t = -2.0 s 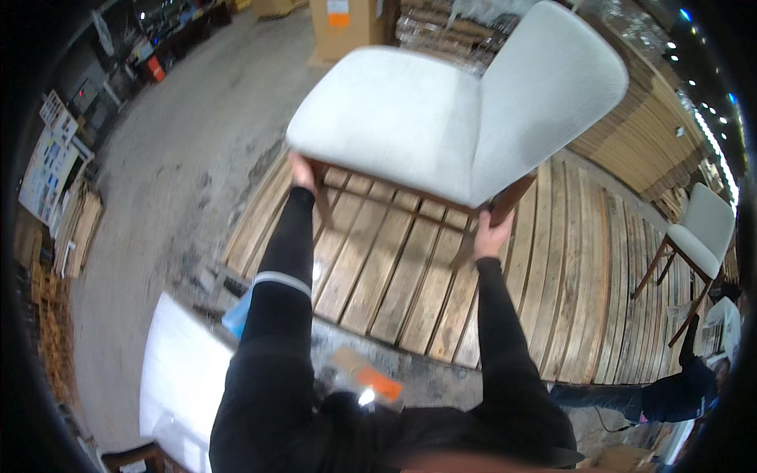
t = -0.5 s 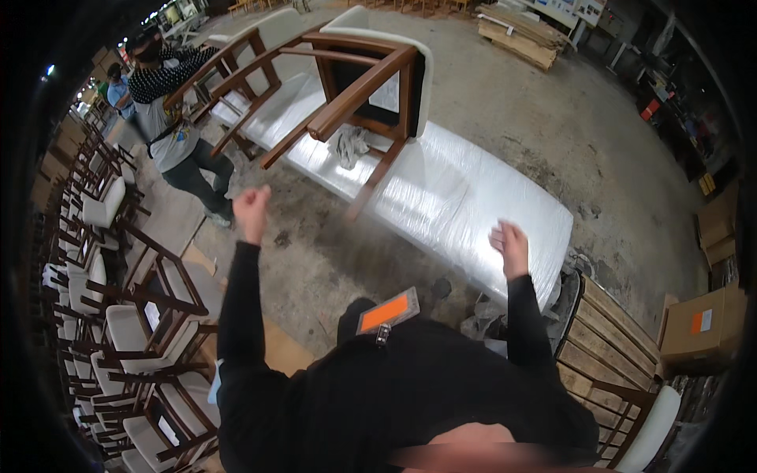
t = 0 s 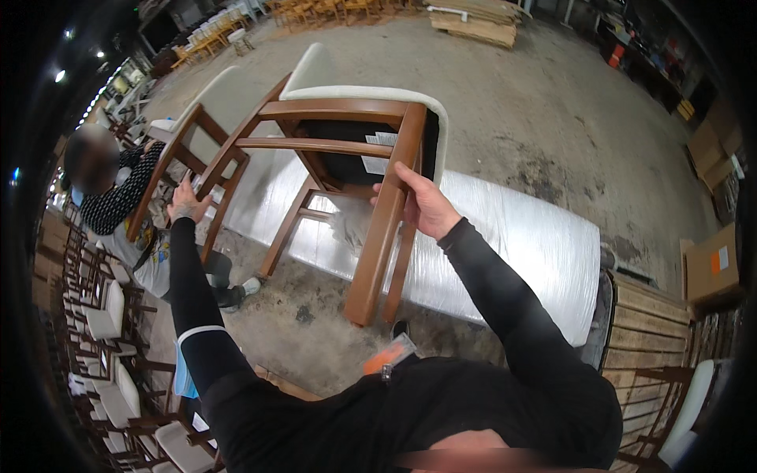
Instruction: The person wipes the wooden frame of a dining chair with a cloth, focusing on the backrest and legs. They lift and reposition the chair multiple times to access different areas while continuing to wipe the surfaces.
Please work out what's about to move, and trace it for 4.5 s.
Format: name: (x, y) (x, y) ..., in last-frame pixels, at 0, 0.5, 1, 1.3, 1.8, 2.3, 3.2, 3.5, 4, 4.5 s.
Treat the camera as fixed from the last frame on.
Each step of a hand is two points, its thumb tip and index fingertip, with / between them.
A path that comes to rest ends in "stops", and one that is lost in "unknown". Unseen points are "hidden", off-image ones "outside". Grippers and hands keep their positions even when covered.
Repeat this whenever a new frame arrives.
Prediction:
wooden dining chair with white upholstery: (343, 148) (366, 156) (565, 224) (603, 239) (599, 236) (587, 244) (593, 233) (586, 228) stops
light grey wiping cloth: (351, 222) (351, 222) (351, 222) (351, 222) (351, 222) (351, 222) (459, 293) (630, 194) (596, 209) (544, 213)
left hand: (211, 200)/(186, 176) (225, 227)/(210, 228) (392, 299)/(374, 292) (488, 315)/(466, 301) (497, 322)/(487, 301) (487, 353)/(475, 324) (499, 339)/(485, 310) (497, 333)/(482, 304) (503, 334)/(486, 303) (501, 313)/(482, 292)
right hand: (396, 166)/(386, 176) (434, 161)/(432, 166) (631, 248)/(623, 249) (661, 286)/(651, 284) (665, 277)/(657, 276) (662, 295)/(657, 294) (534, 316)/(538, 292) (651, 220)/(657, 207) (635, 245)/(638, 227) (580, 267)/(606, 253)

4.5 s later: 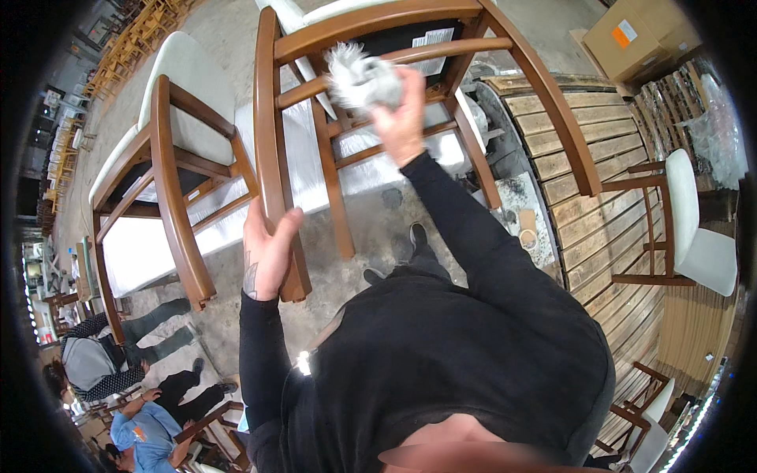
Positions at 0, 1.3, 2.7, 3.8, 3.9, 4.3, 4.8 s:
wooden dining chair with white upholstery: (384, 65) (375, 41) stops
wooden dining chair with white upholstery: (166, 166) (166, 166) (171, 174) (158, 183) stops
light grey wiping cloth: (362, 80) (319, 150) (160, 90) (178, 114) (180, 111) (152, 133) (168, 173)
left hand: (289, 209)/(276, 200) (153, 274)/(159, 269) (115, 269)/(116, 278) (115, 267)/(119, 272) stops
right hand: (375, 104)/(388, 71) (340, 145)/(299, 108) (156, 90)/(168, 74) (191, 128)/(180, 92) (192, 121)/(186, 91) (165, 146)/(147, 120) (175, 170)/(165, 157)

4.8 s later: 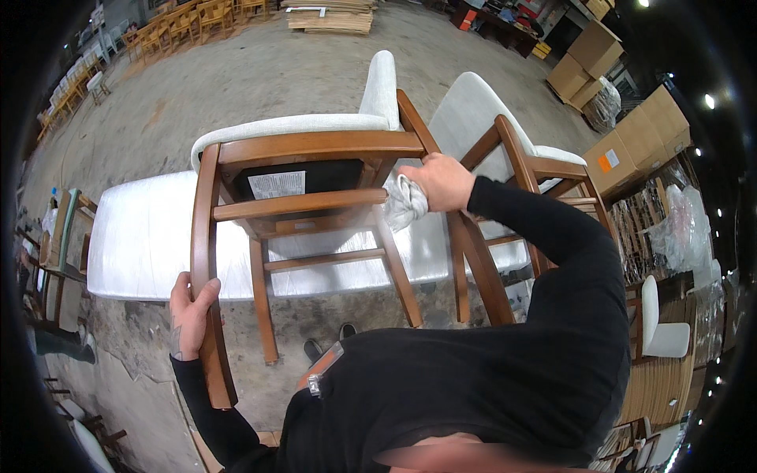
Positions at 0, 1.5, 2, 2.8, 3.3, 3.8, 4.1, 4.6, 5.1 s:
wooden dining chair with white upholstery: (317, 189) (280, 194) (283, 197) (295, 198) (307, 197) (314, 198) (306, 198) (301, 211) (306, 200)
light grey wiping cloth: (405, 201) (307, 126) (278, 142) (229, 148) (216, 179) (220, 355) (236, 276) (240, 385) (235, 198)
left hand: (213, 279)/(205, 280) (237, 334)/(199, 279) (235, 338)/(199, 283) (236, 333)/(197, 280) (211, 328)/(188, 296) (146, 401)/(151, 353) (143, 378)/(149, 330) (206, 376)/(181, 314) (217, 371)/(181, 320)
right hand: (416, 203)/(404, 182) (309, 165)/(287, 139) (284, 165)/(260, 128) (179, 173)/(192, 152) (181, 172)/(202, 154) (231, 428)/(219, 412) (248, 224)/(228, 253) (214, 369)/(204, 339) (205, 225)/(206, 213)

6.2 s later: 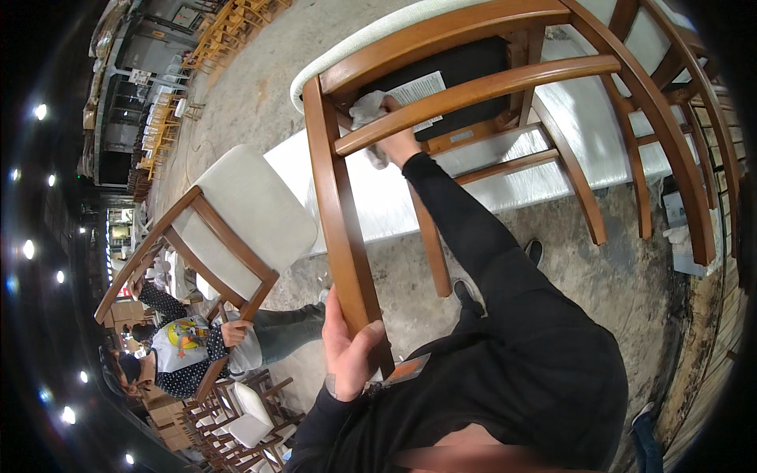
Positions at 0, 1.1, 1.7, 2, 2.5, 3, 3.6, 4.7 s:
wooden dining chair with white upholstery: (444, 101) (448, 100) (441, 98) (443, 100) (443, 100) (441, 92) (451, 90) (449, 85)
light grey wiping cloth: (370, 118) (369, 119) (356, 120) (370, 111) (302, 224) (373, 136) (442, 79) (504, 58)
left hand: (377, 331)/(347, 277) (375, 331)/(348, 279) (376, 331)/(349, 277) (382, 330)/(350, 275) (380, 328)/(349, 273) (368, 310)/(340, 263) (364, 311)/(343, 263) (353, 308)/(335, 261)
right hand: (364, 118)/(367, 103) (330, 133)/(349, 121) (332, 108)/(349, 87) (359, 91)/(370, 89) (337, 148)/(299, 155) (384, 117)/(371, 113) (453, 63)/(438, 65) (489, 53)/(502, 47)

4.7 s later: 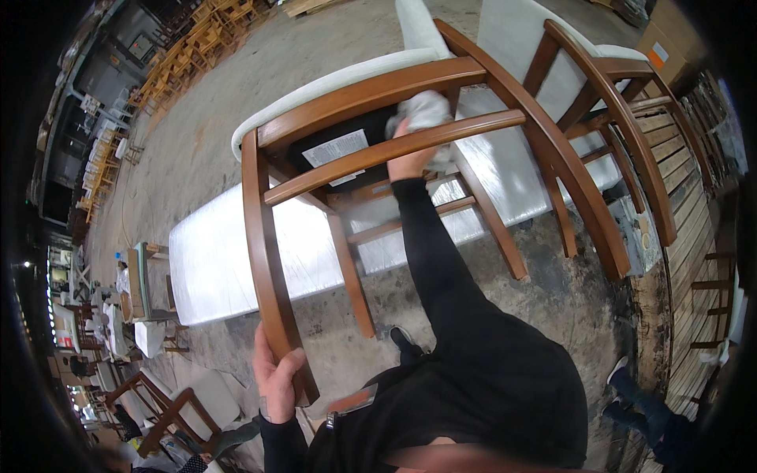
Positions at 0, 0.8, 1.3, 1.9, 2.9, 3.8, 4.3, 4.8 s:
wooden dining chair with white upholstery: (373, 148) (367, 150) (367, 149) (368, 147) (368, 146) (384, 146) (402, 150) (401, 163)
light grey wiping cloth: (423, 118) (434, 119) (436, 110) (437, 116) (430, 117) (429, 125) (438, 159) (442, 156)
left hand: (297, 357)/(275, 315) (294, 361)/(275, 319) (294, 355)/(276, 315) (293, 355)/(274, 314) (297, 355)/(276, 311) (307, 353)/(280, 310) (323, 357)/(285, 310) (330, 371)/(288, 329)
right hand: (410, 114)/(423, 107) (423, 120)/(434, 109) (428, 110)/(447, 98) (431, 112)/(458, 93) (420, 104)/(461, 84) (437, 109)/(454, 100) (455, 120)/(474, 105) (447, 132)/(471, 116)

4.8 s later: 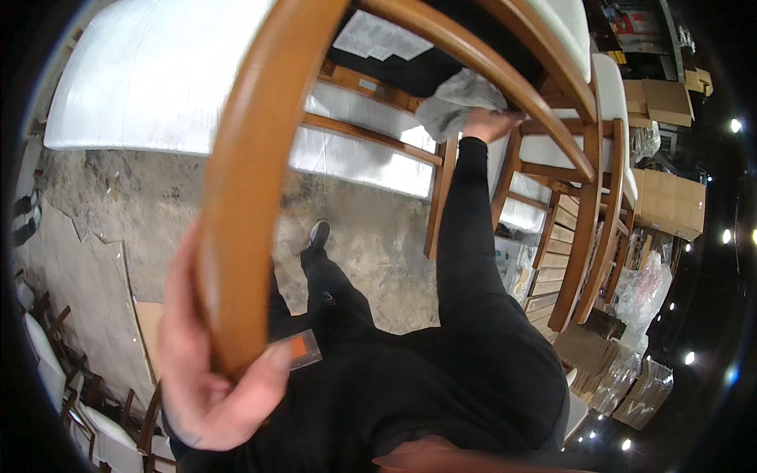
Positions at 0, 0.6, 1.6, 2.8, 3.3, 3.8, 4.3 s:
wooden dining chair with white upholstery: (420, 77) (406, 86) (424, 73) (388, 68) (371, 91) (357, 86) (406, 53)
light grey wiping cloth: (458, 104) (415, 164) (451, 95) (411, 138) (334, 69) (331, 70) (416, 149)
left hand: (275, 353)/(189, 222) (427, 370)/(434, 344) (470, 97)/(460, 79) (431, 98)/(426, 83) (356, 88)/(349, 72) (338, 88)/(333, 72) (442, 121)/(436, 115)
right hand: (487, 93)/(513, 101) (433, 155)/(426, 143) (553, 128)/(555, 110) (478, 122)/(485, 116) (414, 154)/(420, 145) (415, 151)/(421, 145) (430, 152)/(437, 135)

